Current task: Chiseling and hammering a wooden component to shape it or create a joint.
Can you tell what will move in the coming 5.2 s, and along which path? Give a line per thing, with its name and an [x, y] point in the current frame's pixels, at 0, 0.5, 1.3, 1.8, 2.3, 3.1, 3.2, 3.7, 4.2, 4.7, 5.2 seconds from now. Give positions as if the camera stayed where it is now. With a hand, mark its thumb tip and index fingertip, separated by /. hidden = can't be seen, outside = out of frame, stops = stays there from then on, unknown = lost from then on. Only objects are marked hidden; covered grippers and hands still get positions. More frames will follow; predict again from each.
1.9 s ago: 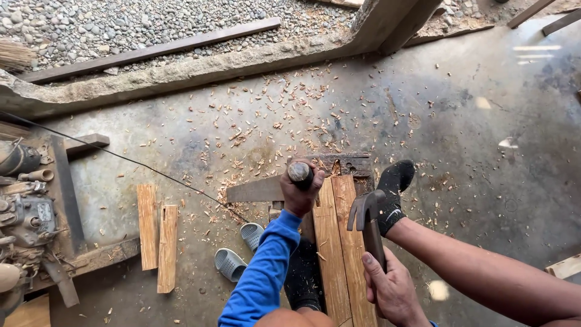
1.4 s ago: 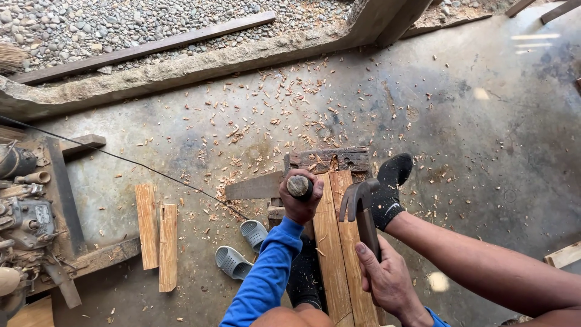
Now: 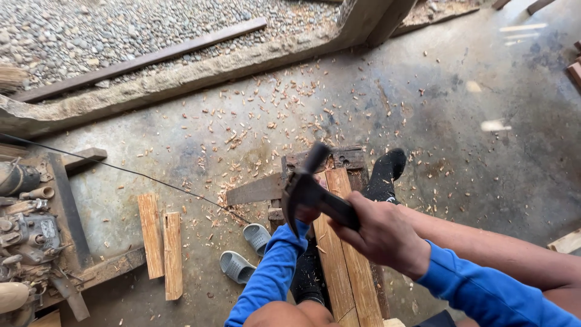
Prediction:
claw hammer: [322, 200] [328, 202] [371, 211] [359, 190] [323, 192] [350, 196] [374, 221] [411, 265] [403, 268] [393, 268] [394, 267]
chisel with black ribbed handle: [304, 185] [314, 177] [286, 161] [291, 176] [289, 165] [288, 150] [275, 148] [363, 213] [359, 224] [356, 210] [356, 210]
left hand: [322, 185]/[315, 178] [331, 179]/[324, 177] [304, 153]/[296, 151] [311, 167]/[301, 164] [320, 176]/[311, 169] [304, 146]/[299, 148] [293, 144]/[281, 137] [358, 228]/[383, 225] [369, 260]/[366, 225] [300, 204]/[280, 193] [275, 184]/[271, 173]
right hand: [334, 225]/[351, 214] [342, 226]/[359, 213] [367, 235]/[368, 237] [357, 221]/[358, 214] [336, 219]/[356, 206] [351, 221]/[364, 220] [375, 242]/[375, 232] [406, 286]/[401, 289] [398, 287]/[390, 294] [390, 288]/[384, 294] [391, 284]/[384, 292]

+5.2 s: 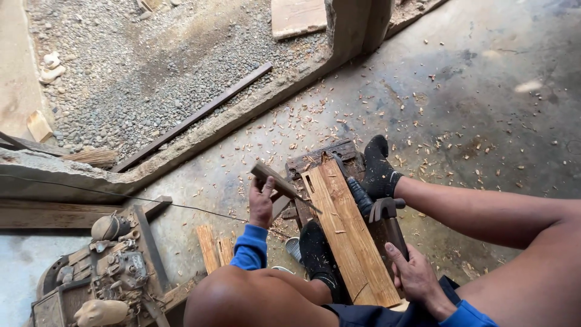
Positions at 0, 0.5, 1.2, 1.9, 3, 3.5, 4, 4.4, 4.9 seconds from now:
claw hammer: [392, 230] [391, 227] [384, 283] [343, 248] [369, 225] [317, 177] [382, 205] [377, 186] [354, 172]
chisel with wooden handle: [280, 184] [283, 173] [317, 214] [323, 218] [288, 159] [296, 165] [299, 147] [274, 146] [289, 142]
left hand: [272, 179]/[271, 173] [286, 177]/[274, 165] [328, 226]/[324, 205] [320, 224]/[330, 208] [300, 164]/[296, 155] [311, 173]/[306, 160] [306, 150]/[304, 144] [276, 141]/[278, 134] [296, 144]/[288, 140]
right hand: [389, 245]/[391, 257] [386, 242]/[390, 256] [364, 255]/[369, 244] [361, 255]/[366, 241] [364, 244]/[374, 237] [327, 195]/[339, 188] [380, 222]/[382, 231] [378, 200]/[377, 216] [355, 184]/[356, 203]

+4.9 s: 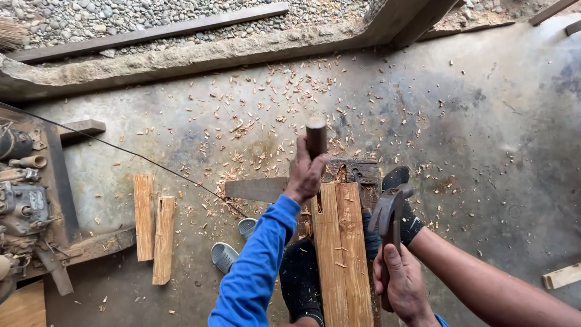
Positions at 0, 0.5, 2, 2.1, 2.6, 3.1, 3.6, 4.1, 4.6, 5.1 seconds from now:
claw hammer: [390, 227] [383, 86] hidden [382, 36] [336, 125] [376, 75] [343, 120] [333, 122] [343, 137] [413, 245]
chisel with wooden handle: [317, 145] [313, 145] [320, 147] [320, 144] [336, 187] [333, 145] [331, 138] [327, 145] [330, 155] [285, 203]
left hand: [325, 153]/[315, 141] [331, 143]/[316, 136] [334, 149]/[324, 141] [334, 146]/[325, 138] [355, 190]/[352, 187] [353, 150]/[345, 146] [347, 149]/[341, 145] [340, 153]/[335, 154] [343, 162]/[337, 160] [314, 203]/[303, 199]
right hand: [392, 246]/[379, 262] [377, 137]/[381, 125] [351, 208]/[369, 174] [349, 195]/[365, 174] [345, 151]/[356, 158] [374, 101]/[364, 93] [347, 112]/[365, 116] [343, 120]/[353, 117] [339, 149]/[354, 154] [405, 247]/[410, 265]

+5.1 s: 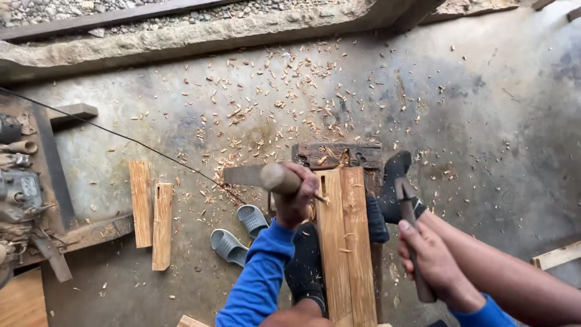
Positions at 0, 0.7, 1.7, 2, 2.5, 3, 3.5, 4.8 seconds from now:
claw hammer: [410, 223] [387, 254] [440, 211] [371, 215] [383, 275] [377, 278] [372, 282] [393, 230]
chisel with wooden handle: [286, 181] [317, 190] [337, 193] [329, 187] [328, 209] [327, 155] [324, 262] [326, 142]
left hand: [315, 180]/[303, 177] [341, 192]/[331, 189] [355, 198]/[347, 195] [347, 196]/[350, 182] [350, 208]/[343, 202] [343, 150]/[338, 146] [332, 279]/[336, 281] [344, 145]/[333, 135]
right hand: [403, 225]/[407, 242] [382, 262]/[378, 271] [415, 248]/[424, 226] [374, 234]/[392, 229] [379, 292]/[375, 288] [370, 296]/[367, 291] [367, 299]/[368, 285] [387, 253]/[387, 254]

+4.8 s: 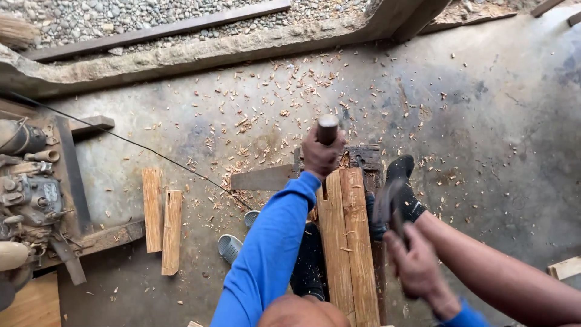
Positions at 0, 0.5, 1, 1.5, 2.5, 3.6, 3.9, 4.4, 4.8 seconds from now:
claw hammer: [394, 216] [352, 107] [351, 76] [345, 78] [347, 108] [477, 73] [380, 66] [367, 48] [365, 129]
chisel with wooden handle: [327, 134] [329, 131] [327, 129] [325, 127] [344, 172] [338, 137] [330, 131] [330, 127] [344, 207]
left hand: [344, 136]/[334, 127] [344, 130]/[333, 121] [340, 132]/[332, 130] [338, 131]/[331, 130] [357, 180]/[350, 166] [353, 138]/[344, 132] [345, 136]/[337, 134] [339, 134]/[331, 133] [349, 202]/[353, 196]
right hand: [387, 238]/[389, 241] [356, 122]/[375, 128] [351, 88]/[365, 98] [343, 91]/[369, 103] [349, 117]/[358, 137] [455, 87]/[446, 88] [380, 88]/[393, 107] [363, 67]/[369, 73] [366, 145]/[377, 157]

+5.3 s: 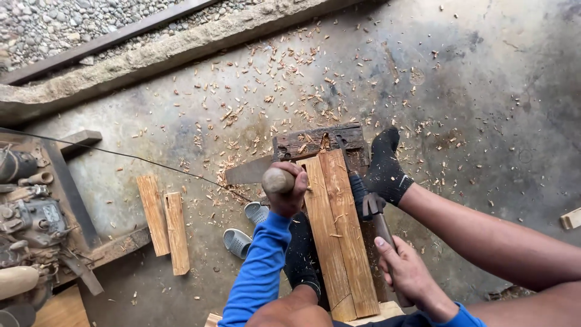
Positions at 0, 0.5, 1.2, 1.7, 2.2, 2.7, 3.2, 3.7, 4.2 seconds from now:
claw hammer: [382, 229] [372, 228] [414, 178] [396, 218] [371, 265] [371, 249] [358, 250] [346, 252] [333, 253]
chisel with wooden handle: [282, 182] [307, 187] [303, 162] [315, 154] [306, 235] [260, 177] [309, 232] [315, 222] [315, 219]
left hand: [306, 176]/[296, 173] [325, 176]/[316, 175] [323, 160]/[314, 156] [331, 149]/[322, 144] [314, 240]/[319, 234] [270, 164]/[261, 163] [324, 231]/[315, 218] [321, 224]/[324, 219] [320, 216]/[324, 211]
right hand: [379, 240]/[383, 257] [372, 246]/[373, 258] [397, 237]/[422, 206] [387, 246]/[382, 240] [365, 277]/[363, 278] [362, 263]/[360, 266] unknown

